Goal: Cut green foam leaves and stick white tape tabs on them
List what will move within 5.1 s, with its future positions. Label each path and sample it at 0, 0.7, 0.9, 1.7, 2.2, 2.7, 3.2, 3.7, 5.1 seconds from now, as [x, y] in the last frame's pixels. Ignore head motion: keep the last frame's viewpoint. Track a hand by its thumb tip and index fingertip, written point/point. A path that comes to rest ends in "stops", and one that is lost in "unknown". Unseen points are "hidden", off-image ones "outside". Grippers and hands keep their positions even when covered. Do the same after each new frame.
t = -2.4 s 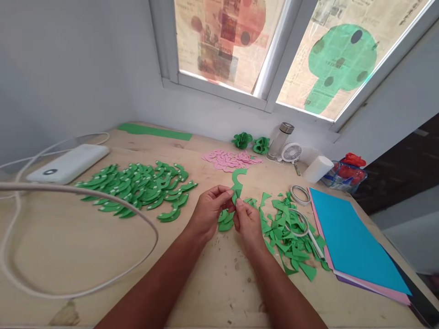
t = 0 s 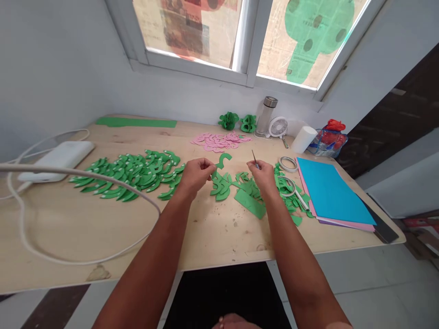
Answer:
curvy green foam cutout: [222, 164] [210, 187] [210, 187] [218, 181] hidden hidden hidden hidden hidden
small dark thread snips: [255, 161] [263, 178] [263, 178] [262, 180] [265, 176] [275, 175] [285, 174] [255, 187] [292, 173]
short rectangular green foam strip: [250, 203] [250, 203] [250, 203] [250, 203] [250, 203] [250, 203] [251, 206] [249, 201] [275, 176]
left hand: [218, 170]/[215, 172] [204, 186]/[209, 186] [205, 183]/[211, 184] [219, 176]/[225, 177] [239, 184]/[237, 188] [252, 189]/[252, 190] [234, 196]/[239, 198] [239, 189]/[236, 190] [270, 200]/[273, 182]
right hand: [248, 164]/[246, 168] [256, 178]/[252, 181] [256, 179]/[253, 181] [255, 179]/[253, 183] [259, 178]/[255, 181] unknown

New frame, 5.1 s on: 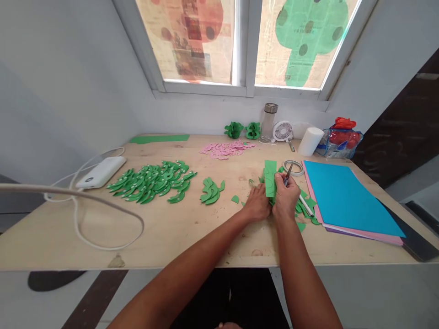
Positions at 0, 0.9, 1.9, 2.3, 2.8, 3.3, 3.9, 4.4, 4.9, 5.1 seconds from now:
small dark thread snips: [288, 175] [286, 176] [271, 178] [253, 175] [240, 169] [228, 183] stops
short rectangular green foam strip: [270, 178] [269, 179] [256, 184] [239, 182] [221, 164] [206, 159] [212, 164] stops
left hand: [269, 204]/[273, 186] [226, 203]/[233, 204] [244, 185]/[247, 189] [239, 186]/[233, 191] [223, 171]/[220, 177] [216, 165]/[214, 168] [222, 169]/[220, 172] stops
right hand: [277, 174]/[277, 176] [276, 175]/[276, 177] [262, 177]/[262, 180] [244, 176]/[245, 181] [230, 168]/[233, 174] [229, 171]/[222, 181] [227, 173]/[224, 189] stops

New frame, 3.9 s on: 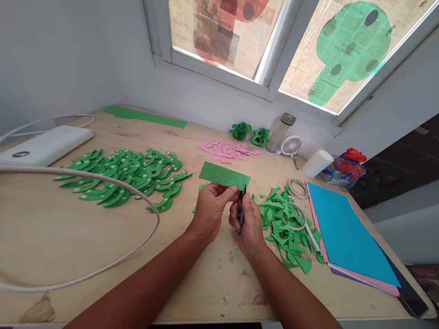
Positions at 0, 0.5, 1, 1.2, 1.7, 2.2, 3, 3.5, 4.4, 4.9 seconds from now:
left hand: [239, 188]/[234, 189] [241, 189]/[237, 193] [241, 190]/[238, 192] [241, 190]/[238, 192] [241, 189]/[238, 193] [240, 188]/[234, 192] [240, 188]/[235, 201] [241, 192]/[236, 203] [238, 192]/[230, 202] [238, 188]/[232, 194]

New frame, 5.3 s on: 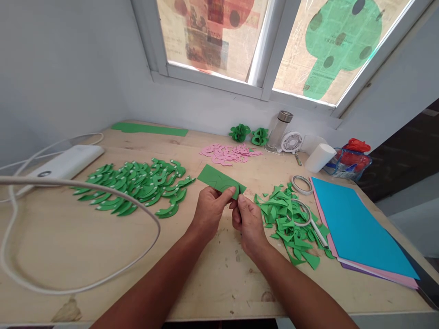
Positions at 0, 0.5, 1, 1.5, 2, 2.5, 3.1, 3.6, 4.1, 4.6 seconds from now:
left hand: [238, 189]/[232, 200] [237, 189]/[233, 194] [236, 189]/[234, 194] [236, 189]/[231, 195] [237, 189]/[233, 196] [238, 190]/[236, 194] stops

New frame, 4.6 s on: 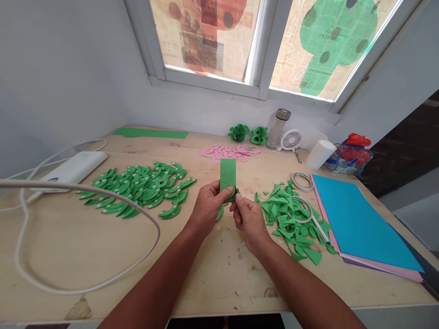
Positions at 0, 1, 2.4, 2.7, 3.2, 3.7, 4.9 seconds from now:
left hand: [238, 189]/[237, 193] [236, 184]/[232, 192] [231, 184]/[225, 192] [232, 184]/[227, 192] [231, 185]/[225, 193] [232, 185]/[226, 193] [232, 183]/[228, 190]

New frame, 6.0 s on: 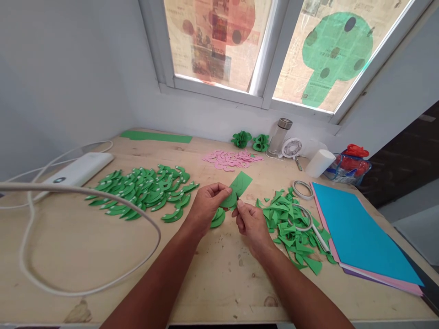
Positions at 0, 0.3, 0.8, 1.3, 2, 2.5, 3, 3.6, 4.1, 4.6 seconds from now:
small dark thread snips: [237, 202] [238, 203] [249, 194] [261, 196] [257, 198] [258, 192] [244, 196] [244, 198] [244, 198] [248, 198]
short rectangular green foam strip: [236, 189] [236, 189] [234, 186] [241, 192] [239, 199] [234, 191] [227, 187] [232, 190] [235, 192] [239, 194]
left hand: [236, 191]/[231, 198] [236, 191]/[231, 198] [233, 189]/[230, 192] [242, 197]/[238, 197] [239, 197]/[235, 201] [235, 191]/[227, 194] [228, 187]/[221, 189] [233, 190]/[226, 194] [237, 193]/[231, 195] [240, 195]/[232, 200]
right hand: [239, 201]/[234, 217] [238, 201]/[235, 218] [249, 197]/[242, 206] [250, 197]/[248, 199] [245, 200]/[247, 201] [257, 200]/[252, 196] [245, 201]/[239, 204] [243, 202]/[241, 217] [243, 201]/[241, 213] [246, 199]/[243, 208]

